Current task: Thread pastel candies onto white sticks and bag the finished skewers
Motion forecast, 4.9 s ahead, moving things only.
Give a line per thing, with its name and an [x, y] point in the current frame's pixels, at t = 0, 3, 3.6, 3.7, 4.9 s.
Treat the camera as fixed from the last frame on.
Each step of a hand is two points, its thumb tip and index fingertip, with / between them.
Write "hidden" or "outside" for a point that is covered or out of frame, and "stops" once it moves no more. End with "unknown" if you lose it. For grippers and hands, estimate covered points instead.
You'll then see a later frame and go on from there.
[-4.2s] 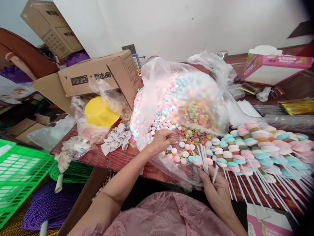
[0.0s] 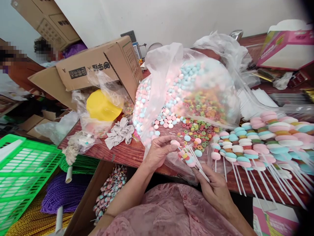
bunch of white sticks: [197, 163] [243, 156] [242, 153] [241, 153] hidden
pastel candy skewer: [188, 159] [230, 150] [228, 146] [228, 147] hidden
left hand: [178, 146]/[178, 139] [183, 153]/[192, 148] [171, 127]/[170, 130] [172, 130]/[170, 132] [180, 130]/[178, 134]
right hand: [198, 173]/[189, 168] [222, 161]/[219, 163] [223, 162]/[220, 166] [223, 162]/[220, 166] unknown

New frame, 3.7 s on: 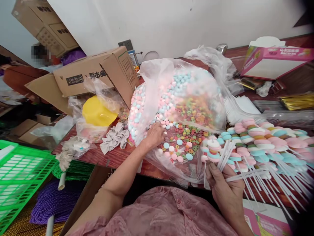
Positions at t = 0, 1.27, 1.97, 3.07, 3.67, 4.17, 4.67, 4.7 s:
bunch of white sticks: [225, 157] hidden [213, 161] [188, 170] [186, 168] [203, 158] [194, 161] [193, 162]
pastel candy skewer: [213, 151] hidden [203, 156] [179, 162] [178, 164] [194, 155] [186, 160] [185, 159]
left hand: [165, 135]/[164, 136] [173, 135]/[170, 139] [174, 134]/[175, 137] [169, 156]/[174, 155] [172, 159]/[165, 140] [160, 141]/[161, 143] [160, 134]/[161, 137] [160, 135]/[161, 137]

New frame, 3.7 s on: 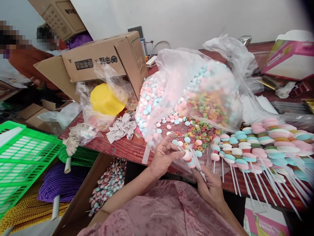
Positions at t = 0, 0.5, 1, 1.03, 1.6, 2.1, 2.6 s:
bunch of white sticks: [197, 163] [216, 155] [206, 158] [204, 158] [201, 163] [202, 168] [195, 168]
pastel candy skewer: [190, 159] [206, 152] [197, 155] [196, 155] [192, 152] [192, 154] [188, 155]
round white candy: hidden [169, 126] [169, 128] [169, 128] [182, 142] [180, 143] [182, 146]
left hand: [185, 153]/[176, 133] [169, 135]/[169, 137] [169, 128]/[170, 131] [168, 129]/[170, 131] [187, 149]/[183, 139] [186, 149]/[180, 140] [180, 148]/[184, 148]
right hand: [194, 171]/[188, 167] [207, 163]/[206, 168] [203, 167]/[196, 164] [202, 167]/[195, 164] [202, 167]/[194, 162] [202, 170]/[194, 167] [198, 170]/[190, 169]

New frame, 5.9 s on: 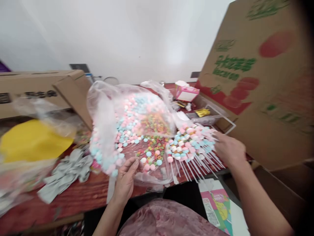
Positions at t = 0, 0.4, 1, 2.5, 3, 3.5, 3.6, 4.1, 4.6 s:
bunch of white sticks: hidden [199, 166] [160, 166] [165, 162] [155, 168] [157, 170] [153, 174] [154, 172] [177, 154]
pastel candy skewer: hidden hidden hidden hidden hidden [147, 167] [145, 169] [148, 168] [171, 154]
left hand: [140, 161]/[140, 160] [131, 149]/[134, 151] [132, 142]/[134, 143] [138, 151]/[142, 148] [140, 158]/[138, 149] [142, 162]/[144, 156] [142, 162]/[145, 157] [146, 165]/[148, 161] [148, 147]/[151, 146]

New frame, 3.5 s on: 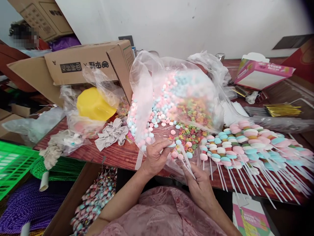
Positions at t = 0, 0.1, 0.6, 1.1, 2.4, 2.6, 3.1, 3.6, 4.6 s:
bunch of white sticks: [186, 162] [181, 164] [183, 163] [219, 155] [189, 162] [191, 161] [190, 161] [228, 154] [198, 160]
pastel candy skewer: [177, 155] [174, 156] [177, 156] [209, 152] [184, 156] [183, 156] [183, 155] [216, 151] [190, 157]
left hand: [172, 148]/[176, 144] [172, 149]/[177, 145] [176, 153]/[180, 150] [180, 134]/[183, 134] [179, 148]/[184, 146] [175, 146]/[179, 144] [181, 147]/[173, 127] [169, 143]/[169, 143] [158, 155]/[163, 151]
right hand: [182, 169]/[174, 166] [180, 169]/[172, 167] [178, 166]/[172, 167] [205, 160]/[204, 172] [191, 168]/[182, 162] [187, 168]/[180, 166] [186, 166]/[180, 164] [209, 159]/[207, 168] [190, 167]/[187, 171]

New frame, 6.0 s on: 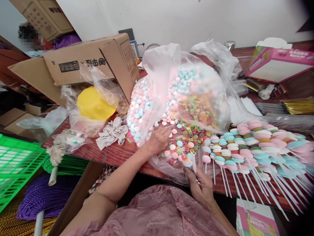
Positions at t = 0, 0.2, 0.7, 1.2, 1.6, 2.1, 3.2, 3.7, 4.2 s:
bunch of white sticks: [194, 165] [193, 167] [194, 167] [193, 166] [193, 166] [188, 165] [188, 163] [192, 163] [241, 159]
pastel candy skewer: [186, 161] [186, 161] [186, 161] [185, 161] [185, 161] [181, 155] [180, 152] [184, 158] [225, 152]
left hand: [168, 137]/[173, 134] [169, 139]/[173, 137] [169, 136]/[173, 136] [169, 138]/[172, 138] [170, 137]/[174, 132] [170, 142]/[170, 135] [175, 149]/[175, 137] [183, 158]/[189, 153] [189, 137]/[188, 139]
right hand: [187, 172]/[183, 173] [187, 171]/[183, 171] [187, 172]/[185, 175] [188, 172]/[184, 175] [188, 172]/[184, 175] [186, 167]/[180, 166] [187, 167]/[180, 164] [185, 167]/[177, 164] [220, 164]/[211, 165]

